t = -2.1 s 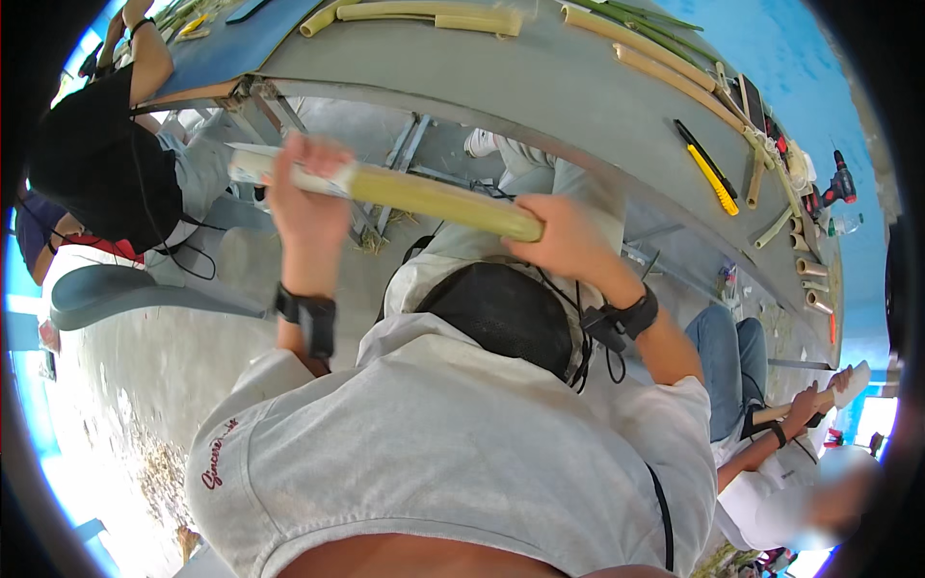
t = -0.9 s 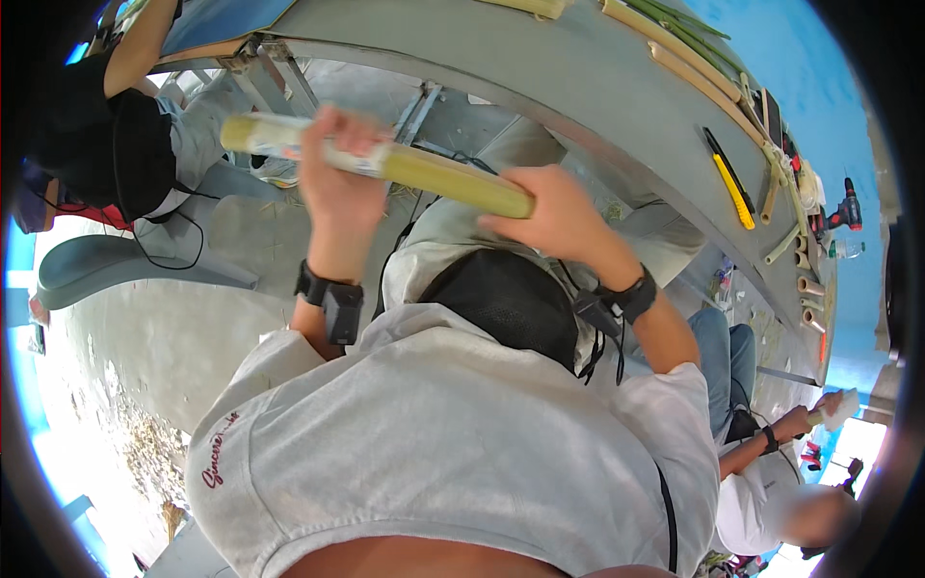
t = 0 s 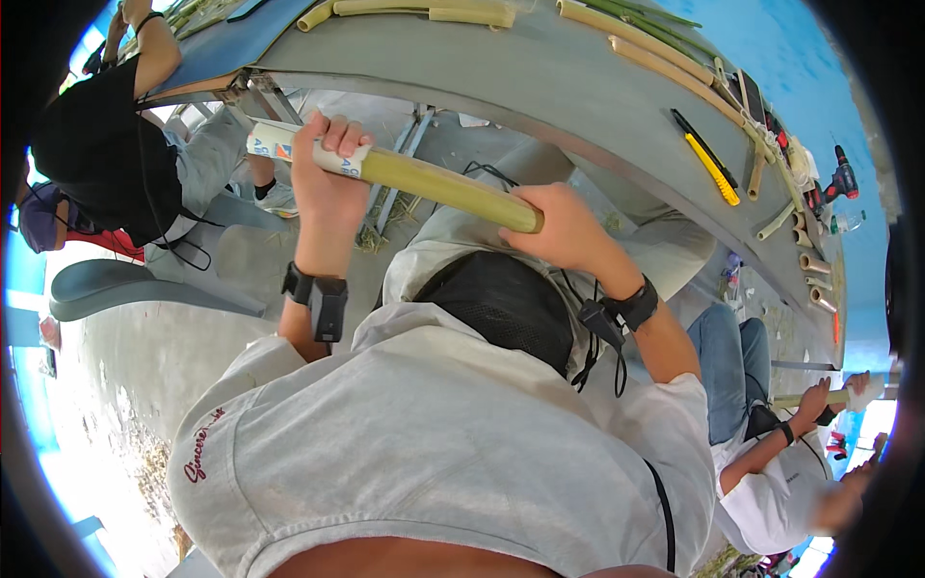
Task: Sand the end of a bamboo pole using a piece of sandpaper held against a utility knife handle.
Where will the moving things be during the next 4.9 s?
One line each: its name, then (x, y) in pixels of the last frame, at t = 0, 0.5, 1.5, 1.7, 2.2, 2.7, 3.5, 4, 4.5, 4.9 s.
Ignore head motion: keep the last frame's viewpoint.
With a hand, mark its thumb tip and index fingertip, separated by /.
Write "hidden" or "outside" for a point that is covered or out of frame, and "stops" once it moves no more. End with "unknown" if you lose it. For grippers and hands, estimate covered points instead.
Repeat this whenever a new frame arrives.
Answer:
thick yellow-green bamboo pole: (393, 171) (378, 173) (344, 148) (374, 168) (344, 151) (352, 139) (381, 176) (377, 172) (355, 147) (361, 157)
white-backed printed sandpaper: (306, 149) (287, 161) (368, 158) (259, 152) (373, 165) (394, 165) (254, 154) (268, 146) (395, 172) (359, 156)
left hand: (323, 117)/(324, 137) (287, 135)/(286, 156) (383, 110)/(383, 144) (277, 122)/(280, 145) (379, 119)/(375, 142) (395, 131)/(395, 154) (242, 125)/(251, 146) (287, 100)/(296, 125) (392, 130)/(391, 156) (364, 113)/(372, 136)
right hand: (504, 237)/(511, 214) (499, 224)/(505, 211) (442, 219)/(464, 195) (492, 227)/(510, 209) (442, 222)/(466, 209) (445, 231)/(465, 212) (513, 238)/(523, 218) (485, 239)/(498, 219) (445, 236)/(464, 215) (465, 236)/(484, 211)

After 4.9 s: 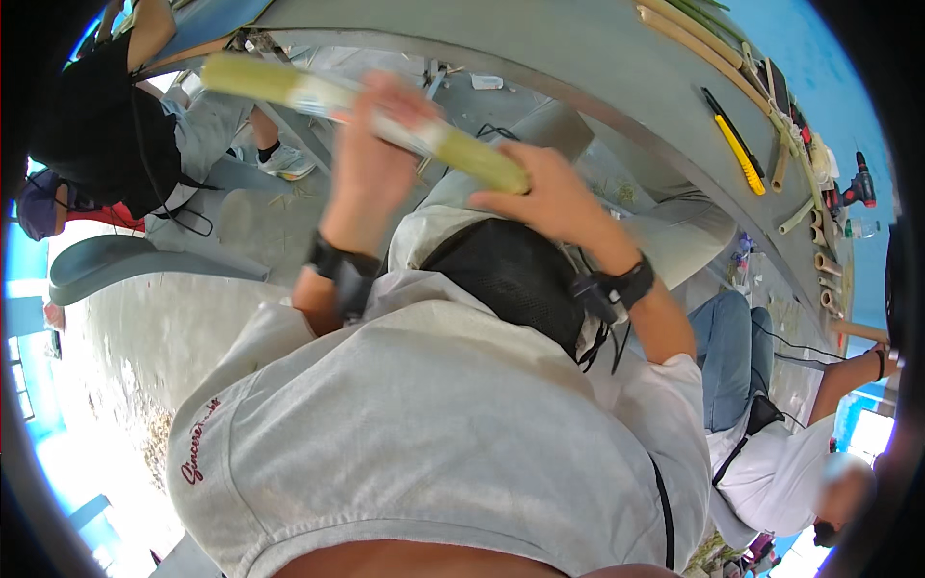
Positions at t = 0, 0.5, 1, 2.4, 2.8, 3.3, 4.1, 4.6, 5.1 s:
thick yellow-green bamboo pole: (369, 116) (355, 95) (333, 89) (351, 96) (360, 114) (365, 112) (270, 85) (400, 131) (424, 151)
white-backed printed sandpaper: (366, 114) (400, 121) (400, 121) (402, 131) (340, 107) (379, 121) (295, 113) (395, 157) (415, 178)
left hand: (372, 68)/(381, 93) (397, 75)/(397, 104) (385, 92)/(386, 114) (402, 98)/(400, 127) (328, 73)/(338, 99) (370, 85)/(371, 109) (323, 95)/(314, 111) (430, 178)/(411, 182) (450, 199)/(433, 194)
right hand: (479, 202)/(499, 176) (471, 196)/(488, 170) (472, 179)/(480, 154) (472, 203)/(484, 176) (476, 200)/(493, 173) (479, 200)/(494, 172) (542, 208)/(536, 194) (524, 271)/(494, 254) (509, 266)/(502, 278)

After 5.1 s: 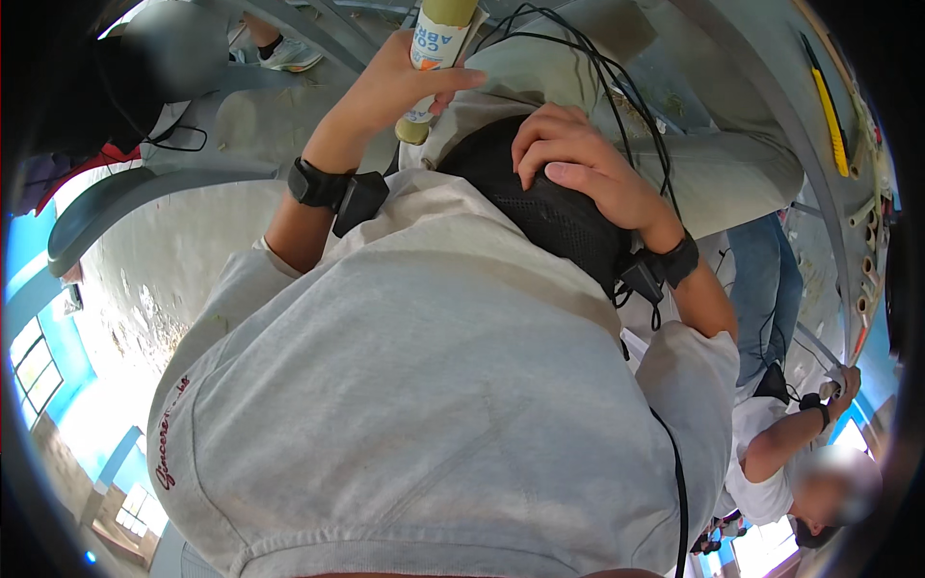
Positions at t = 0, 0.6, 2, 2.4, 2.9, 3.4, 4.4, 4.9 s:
thick yellow-green bamboo pole: (444, 26) (468, 37) (539, 140) (448, 66) (465, 71) (467, 71) (531, 138) (540, 163)
white-backed printed sandpaper: (432, 58) (445, 69) (485, 144) (418, 94) (433, 102) (434, 105) (475, 151) (474, 177)
left hand: (478, 83)/(456, 76) (489, 105)/(463, 100) (493, 203)/(491, 153) (458, 137)/(436, 119) (474, 143)/(458, 124) (475, 143)/(456, 128) (499, 204)/(480, 171) (481, 243)/(470, 200)
right hand: (551, 173)/(540, 185) (579, 194)/(536, 170) (572, 215)/(540, 145) (578, 205)/(511, 185) (569, 209)/(512, 194) (574, 208)/(514, 186) (527, 251)/(519, 147) (524, 268)/(510, 160)

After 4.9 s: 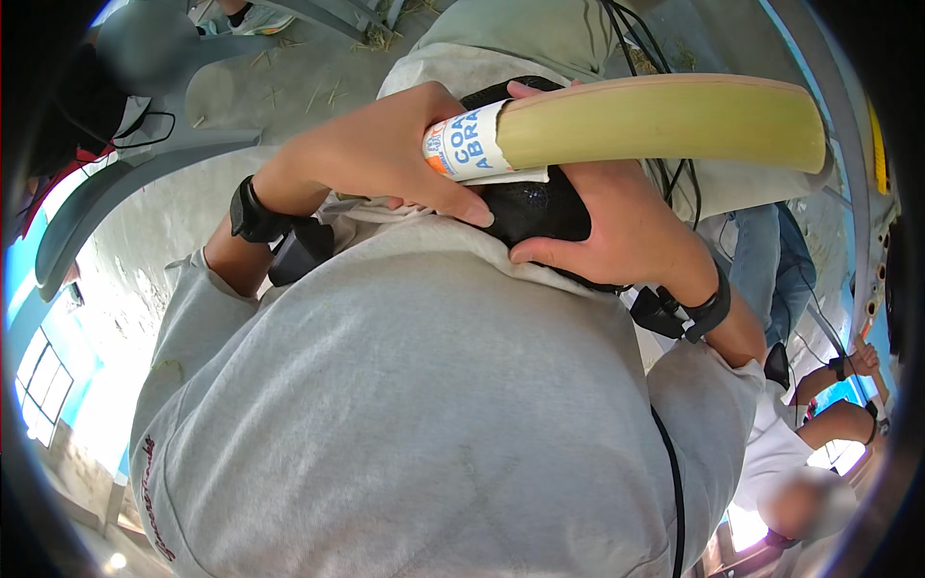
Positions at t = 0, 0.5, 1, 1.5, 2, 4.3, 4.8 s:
thick yellow-green bamboo pole: (542, 130) (543, 118) (572, 144) (563, 157) (532, 108) hidden hidden
white-backed printed sandpaper: (460, 149) (462, 141) (484, 158) (480, 167) (465, 132) hidden hidden
left hand: (470, 231)/(456, 174) (474, 225)/(460, 175) (495, 245)/(464, 192) (493, 252)/(463, 183) (486, 201)/(454, 166) unknown
right hand: (521, 257)/(504, 130) (522, 250)/(509, 125) (546, 236)/(535, 125) (535, 253)/(521, 137) (530, 240)/(529, 114) unknown

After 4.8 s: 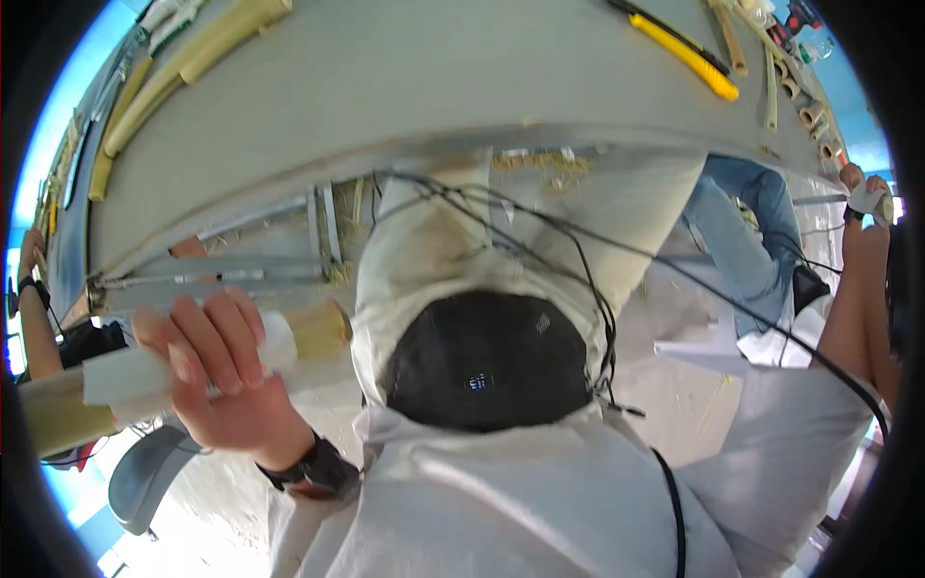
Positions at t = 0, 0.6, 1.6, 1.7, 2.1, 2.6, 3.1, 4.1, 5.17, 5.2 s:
thick yellow-green bamboo pole: (152, 380) (148, 373) (163, 365) (170, 364) (189, 348) (247, 311) (246, 306) (228, 297) (234, 308) (246, 309)
white-backed printed sandpaper: (188, 367) (196, 358) (204, 354) (202, 352) (228, 333) (319, 302) (318, 301) (256, 296) (188, 323) (167, 334)
left hand: (177, 348)/(184, 362) (198, 341)/(202, 348) (202, 319)/(207, 339) (187, 318)/(202, 336) (170, 341)/(220, 322) (358, 312)/(339, 295) (345, 302)/(332, 289) (232, 277)/(242, 297) (158, 304)/(179, 324) (148, 311)/(171, 329)
right hand: (837, 202)/(830, 173) (836, 211)/(832, 183) (871, 228)/(873, 203) (879, 231)/(881, 203) (405, 325)/(370, 266) (427, 298)/(424, 254) (426, 298)/(421, 256) (395, 290)/(390, 237) (393, 309)/(373, 250) (399, 306)/(378, 247)

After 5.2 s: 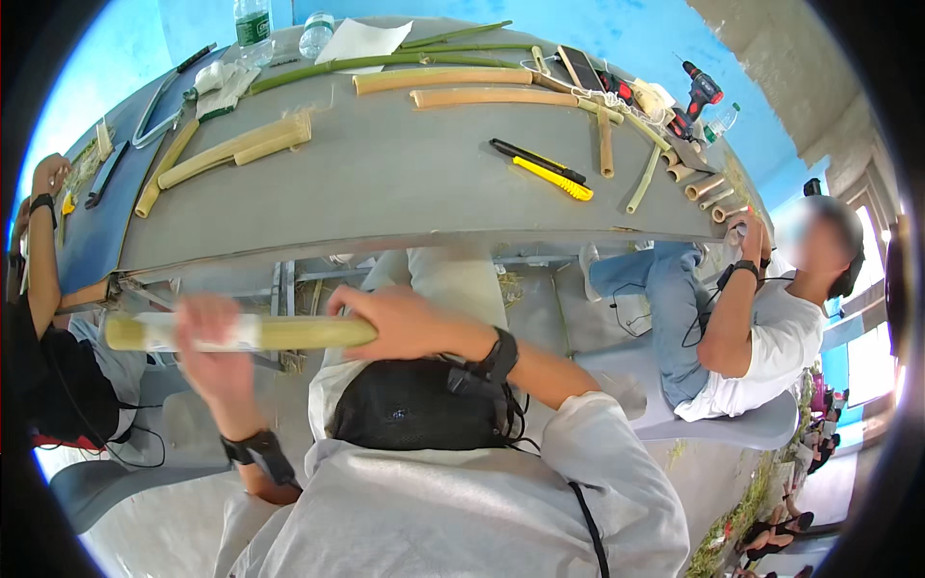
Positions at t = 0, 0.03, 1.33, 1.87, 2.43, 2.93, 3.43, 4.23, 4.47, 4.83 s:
thick yellow-green bamboo pole: (238, 332) (247, 335) (248, 329) (254, 331) (254, 322) (307, 312) stops
white-backed printed sandpaper: (201, 332) (181, 335) (164, 337) (164, 334) (226, 319) (230, 325) (228, 328) stops
left hand: (184, 309)/(192, 333) (174, 312)/(184, 335) (154, 309)/(169, 327) (140, 314)/(157, 330) (199, 297)/(213, 317) (209, 306)/(214, 319) stops
right hand: (349, 358)/(338, 316) (353, 356)/(342, 314) (355, 351)/(333, 301) (361, 358)/(341, 294) (356, 362)/(343, 299) (408, 324)/(406, 295) (411, 321)/(408, 296) (423, 317)/(417, 291) (428, 312)/(418, 289) (432, 311)/(419, 290)

